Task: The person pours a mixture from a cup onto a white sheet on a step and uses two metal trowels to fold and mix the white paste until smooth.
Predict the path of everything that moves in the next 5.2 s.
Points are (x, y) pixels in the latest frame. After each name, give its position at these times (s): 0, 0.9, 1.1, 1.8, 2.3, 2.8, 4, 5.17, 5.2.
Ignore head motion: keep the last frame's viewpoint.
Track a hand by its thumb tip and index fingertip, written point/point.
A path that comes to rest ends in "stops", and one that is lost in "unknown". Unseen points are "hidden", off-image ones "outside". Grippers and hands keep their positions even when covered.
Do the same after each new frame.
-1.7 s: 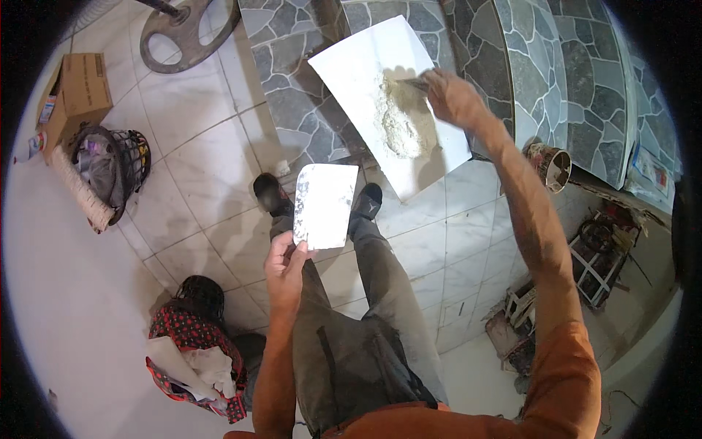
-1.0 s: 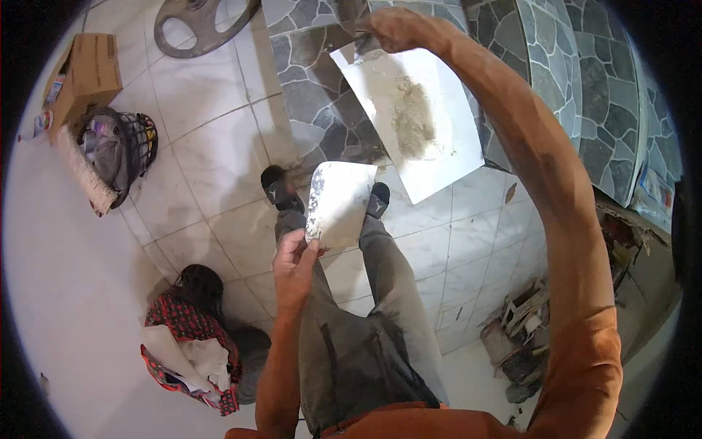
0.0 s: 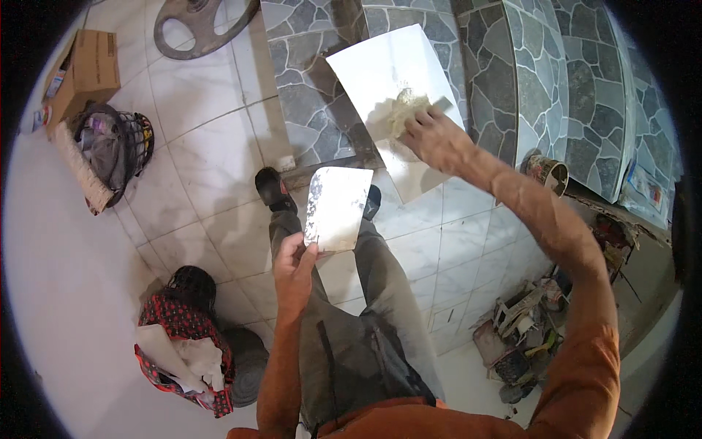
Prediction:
pale paste-coated metal trowel with a rounded corner: (337, 209) (335, 210) (332, 204) (336, 203) (348, 197) (441, 150) (449, 135) (430, 160) (428, 159)
dark shiny rectangular metal trowel: (415, 119) (428, 94) (423, 127) (431, 179) (439, 140) (442, 158) (456, 145) (471, 181) (469, 179)
left hand: (311, 245)/(311, 235) (315, 248)/(311, 235) (315, 243)/(310, 231) (317, 242)/(311, 230) (329, 232)/(325, 219) (420, 173)/(418, 166) (433, 162)/(431, 141) (392, 143)/(421, 141) (390, 140)/(419, 139)
right hand: (417, 144)/(411, 137) (442, 109)/(437, 96) (426, 147)/(422, 129) (445, 180)/(444, 174) (442, 148)/(445, 151) (453, 153)/(449, 154) (463, 147)/(461, 152) (484, 207)/(487, 189) (482, 204)/(485, 186)

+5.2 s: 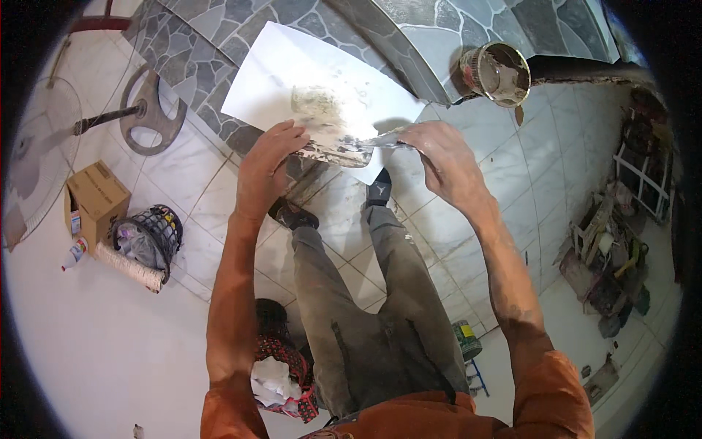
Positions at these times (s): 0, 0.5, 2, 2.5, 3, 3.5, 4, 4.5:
pale paste-coated metal trowel with a rounded corner: (332, 146) (345, 157) (322, 132) (326, 150) (311, 151) (326, 155) (307, 122) (302, 137)
dark shiny rectangular metal trowel: (385, 139) (355, 131) (390, 141) (379, 137) (362, 135) (361, 134) (364, 116) (374, 135)
left hand: (284, 154)/(304, 137) (295, 157)/(319, 140) (278, 157)/(291, 136) (278, 165)/(298, 148) (266, 169)/(284, 151) (277, 169)/(298, 153) (282, 164)/(285, 144) (285, 150)/(290, 137)
right hand: (425, 156)/(405, 137) (387, 136)/(363, 119) (426, 159)/(411, 144) (417, 150)/(397, 134) (400, 148)/(377, 137) (400, 148)/(378, 134) (393, 123)/(382, 114) (390, 113)/(378, 115)

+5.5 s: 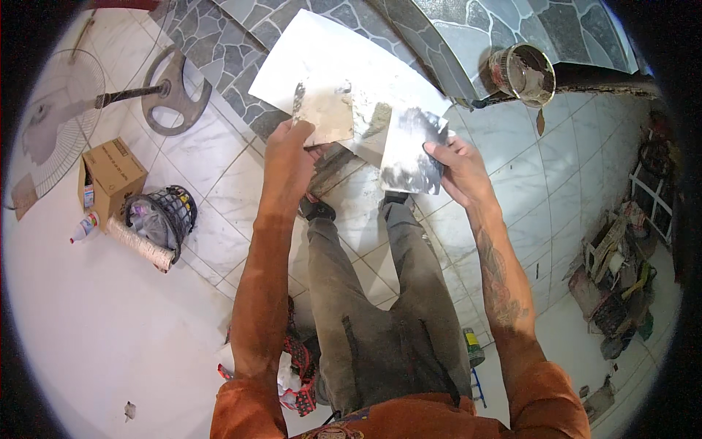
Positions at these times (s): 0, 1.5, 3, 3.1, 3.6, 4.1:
pale paste-coated metal trowel with a rounded corner: (324, 113) (320, 122) (332, 162) (327, 163) (284, 209) (263, 247)
dark shiny rectangular metal trowel: (415, 150) (364, 161) (411, 156) (403, 161) (351, 213) (319, 259)
paste-crusted cup with a handle: (522, 75) (522, 75) (522, 75) (522, 75) (516, 73) (528, 151)
left hand: (306, 124)/(313, 119) (306, 122)/(301, 117) (359, 181)/(334, 168) (366, 184)/(333, 170) (322, 243)/(283, 221) (289, 280)/(260, 253)
right hand: (427, 144)/(421, 136) (392, 186)/(375, 161) (426, 168)/(418, 166) (423, 170)/(413, 171) (521, 97)/(531, 94) (504, 174)/(506, 168)

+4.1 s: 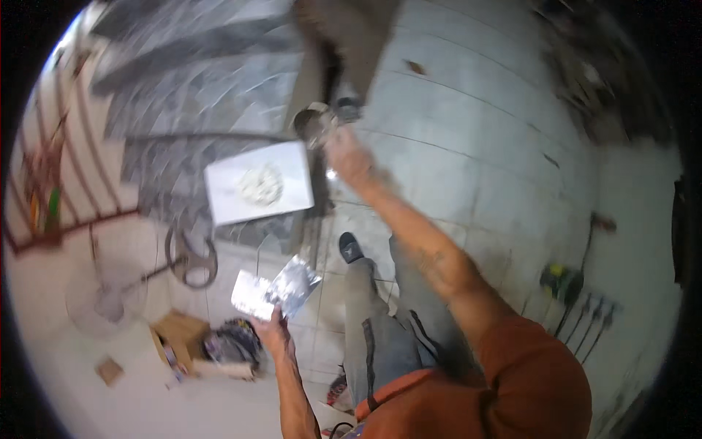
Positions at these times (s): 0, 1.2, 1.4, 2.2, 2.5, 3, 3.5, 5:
pale paste-coated metal trowel with a rounded corner: (253, 294) (584, 270) (587, 250) (589, 301) (583, 312) (580, 318) (578, 326) (550, 324)
dark shiny rectangular metal trowel: (294, 285) (565, 298) (571, 278) (572, 320) (565, 331) (561, 336) (559, 343) (541, 337)
paste-crusted cup with a handle: (315, 124) (600, 314) (601, 323) (535, 352) (531, 344) (539, 348) stops
left hand: (278, 306)/(258, 301) (588, 294)/(575, 268) (585, 271)/(583, 248) (581, 315)/(587, 297) (576, 326)/(583, 310) (574, 331)/(580, 315) (573, 347)/(580, 329) (544, 339)/(544, 324)
right hand: (330, 146)/(330, 142) (591, 324)/(590, 320) (592, 330)/(591, 327) (528, 353)/(528, 351) (524, 342)/(524, 344) (534, 353)/(533, 353) (526, 349)/(525, 348) (515, 414)/(510, 414)

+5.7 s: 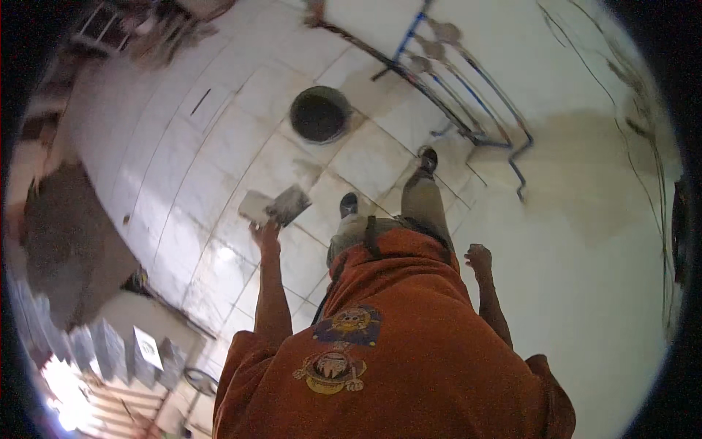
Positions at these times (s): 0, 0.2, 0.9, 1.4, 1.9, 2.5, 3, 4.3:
pale paste-coated metal trowel with a rounded corner: (258, 207) (263, 199) (261, 241) (253, 330) (247, 358) (220, 389) (185, 402) (167, 379)
dark shiny rectangular metal trowel: (288, 205) (298, 192) (285, 201) (240, 210) (188, 253) (162, 312) (155, 324) (171, 356)
left hand: (268, 218)/(259, 214) (281, 211)/(268, 209) (281, 233)/(271, 240) (266, 326)/(262, 329) (253, 358)/(254, 358) (224, 394)/(228, 393) (186, 407)/(189, 404) (167, 385)/(170, 381)
right hand: (467, 248)/(465, 247) (445, 195)/(444, 194) (287, 189)/(288, 199) (234, 204)/(234, 206) (182, 250)/(185, 249) (157, 310)/(160, 309) (153, 323)/(154, 321) (169, 355)/(170, 352)

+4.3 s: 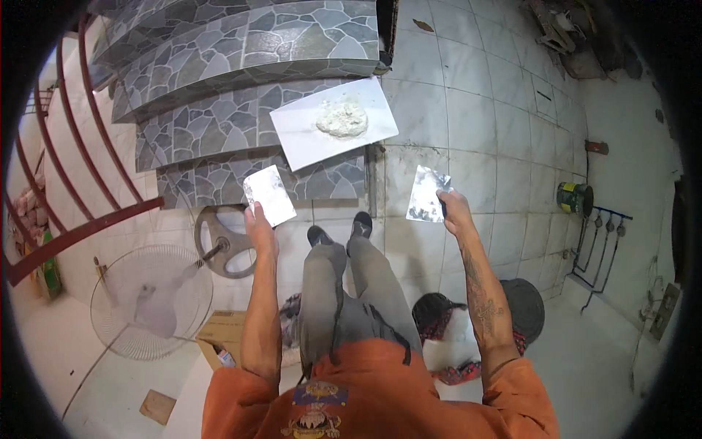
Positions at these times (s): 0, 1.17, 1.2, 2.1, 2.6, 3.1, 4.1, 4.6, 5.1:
pale paste-coated metal trowel with a rounded corner: (269, 196) (292, 124) (292, 124) (287, 118) stops
dark shiny rectangular metal trowel: (429, 194) (377, 135) (376, 134) (347, 124) (362, 113) (388, 108) (361, 107) (347, 106) (346, 113)
left hand: (255, 206)/(261, 203) (284, 132)/(283, 126) (283, 131)/(282, 126) (278, 122)/(279, 118) stops
right hand: (437, 191)/(434, 188) (384, 132)/(384, 132) (383, 131)/(384, 131) (361, 133)/(359, 127) (377, 122)/(372, 116) (391, 104)/(394, 104) (379, 111)/(367, 105) (367, 106)/(355, 104) (362, 115)/(348, 112)

